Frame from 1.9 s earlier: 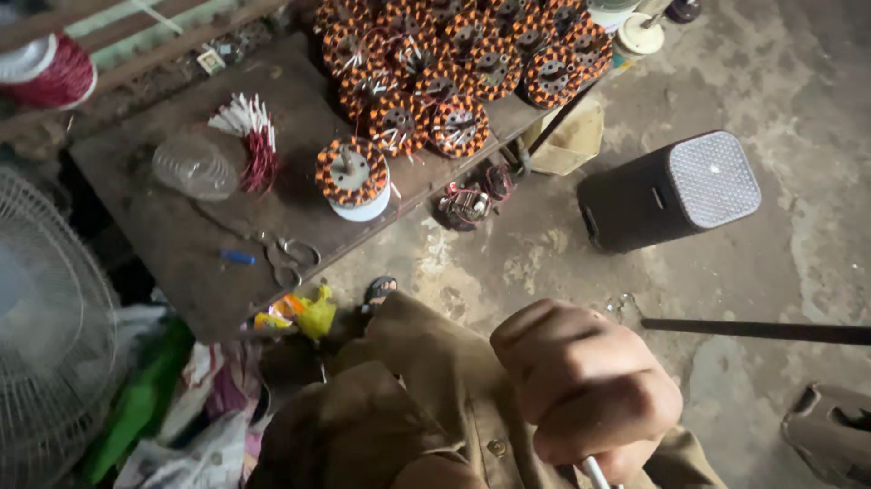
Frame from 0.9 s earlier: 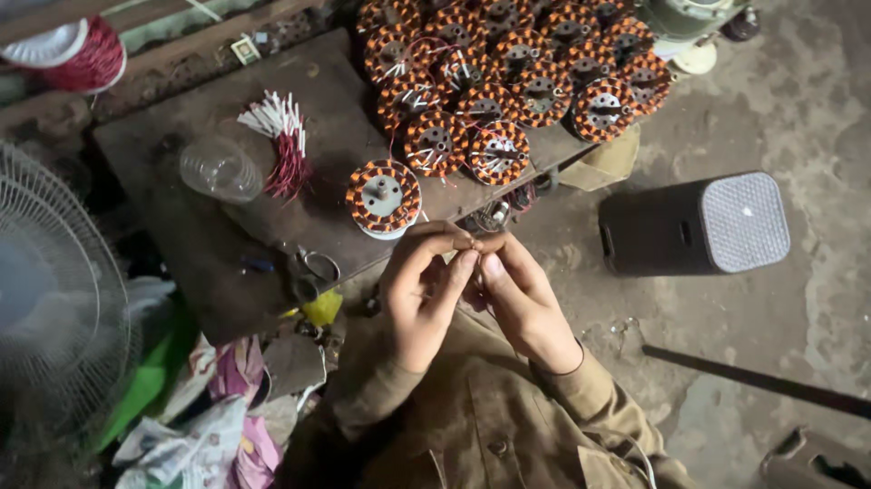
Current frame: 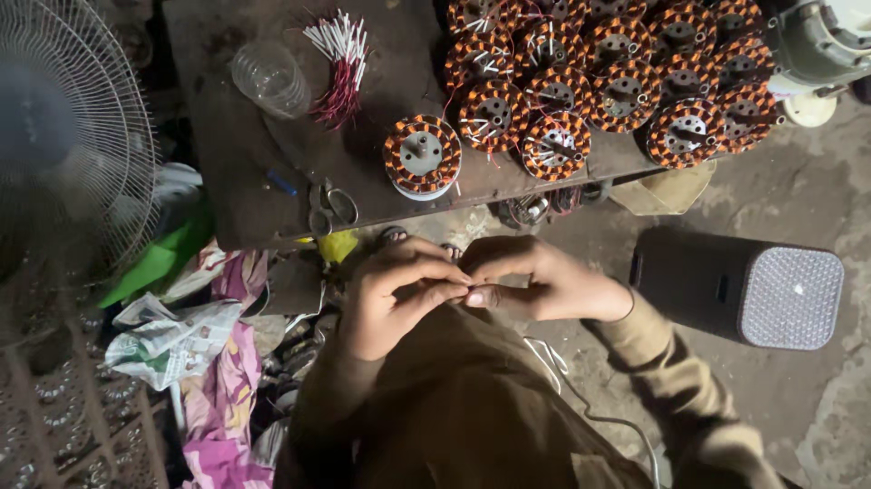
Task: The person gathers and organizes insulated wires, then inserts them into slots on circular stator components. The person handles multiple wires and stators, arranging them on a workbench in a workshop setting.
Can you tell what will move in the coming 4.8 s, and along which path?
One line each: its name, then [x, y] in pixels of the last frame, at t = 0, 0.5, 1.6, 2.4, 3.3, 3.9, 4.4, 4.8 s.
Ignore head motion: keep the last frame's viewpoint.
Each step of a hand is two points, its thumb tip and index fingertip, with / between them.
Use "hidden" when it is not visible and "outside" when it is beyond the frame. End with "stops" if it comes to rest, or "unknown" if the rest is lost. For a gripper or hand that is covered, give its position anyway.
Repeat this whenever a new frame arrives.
left hand: [456, 286]/[460, 275] [456, 235]/[459, 213] [421, 202]/[422, 204] [415, 226]/[411, 221] [415, 194]/[407, 191] [408, 198]/[401, 194] [407, 199]/[400, 196] [396, 195]/[387, 192]
right hand: [476, 309]/[463, 295] [464, 251]/[470, 234] [471, 211]/[472, 214] [425, 212]/[428, 208] [419, 204]/[414, 193] [420, 204]/[417, 196] [413, 210]/[409, 197] [407, 214]/[392, 194]

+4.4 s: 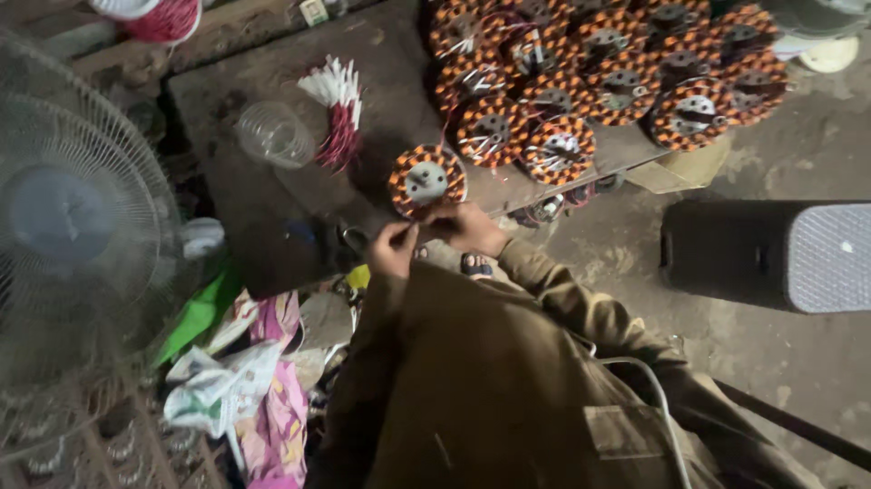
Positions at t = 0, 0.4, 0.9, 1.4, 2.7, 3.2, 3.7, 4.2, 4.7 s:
left hand: [420, 226]/[412, 223] [408, 224]/[400, 221] [419, 205]/[412, 202] [412, 228]/[410, 219] [430, 239]/[423, 233] [429, 234]/[423, 229] [423, 231]/[415, 227] [415, 229]/[410, 225] [420, 238]/[414, 235]
right hand: [427, 237]/[421, 225] [422, 241]/[404, 224] [409, 237]/[393, 217] [416, 245]/[398, 217] [429, 236]/[426, 227] stops

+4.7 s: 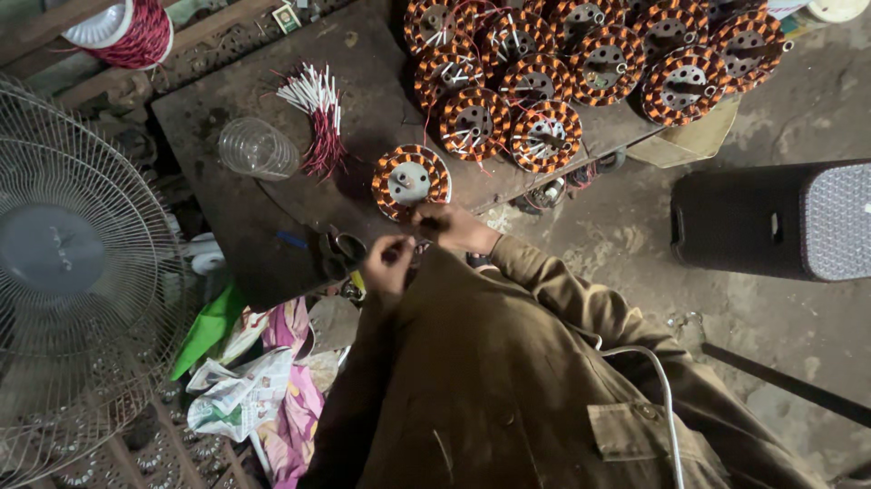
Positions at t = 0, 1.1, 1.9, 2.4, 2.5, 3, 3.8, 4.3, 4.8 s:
large metal scissors: [321, 232] [321, 232] [321, 232] [308, 225] [308, 227] [322, 246] [488, 278] [488, 277] [376, 266]
left hand: [412, 237]/[407, 235] [403, 232]/[396, 224] [432, 234]/[426, 230] [442, 226]/[438, 220] [444, 227]/[443, 222] [429, 230]/[434, 223] [415, 236]/[418, 232] [409, 235]/[410, 232] [335, 254]/[323, 245]
right hand: [418, 232]/[413, 225] [418, 231]/[412, 226] [400, 270]/[406, 253] [325, 262]/[337, 237] [326, 265]/[333, 243] [340, 268]/[347, 248] [501, 309]/[524, 298] [497, 305]/[518, 297] [395, 290]/[419, 276]

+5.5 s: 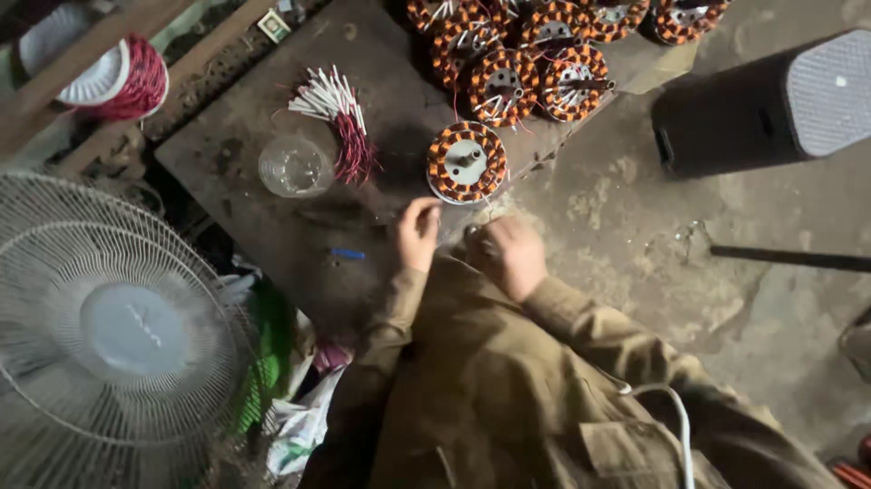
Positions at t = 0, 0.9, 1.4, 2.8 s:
left hand: [435, 212]/[434, 204] [474, 207]/[479, 185] [474, 204]/[478, 186] [476, 198]/[469, 181]
right hand: [474, 252]/[481, 234] [486, 206]/[485, 194] [486, 207]/[488, 192] [486, 219]/[498, 191]

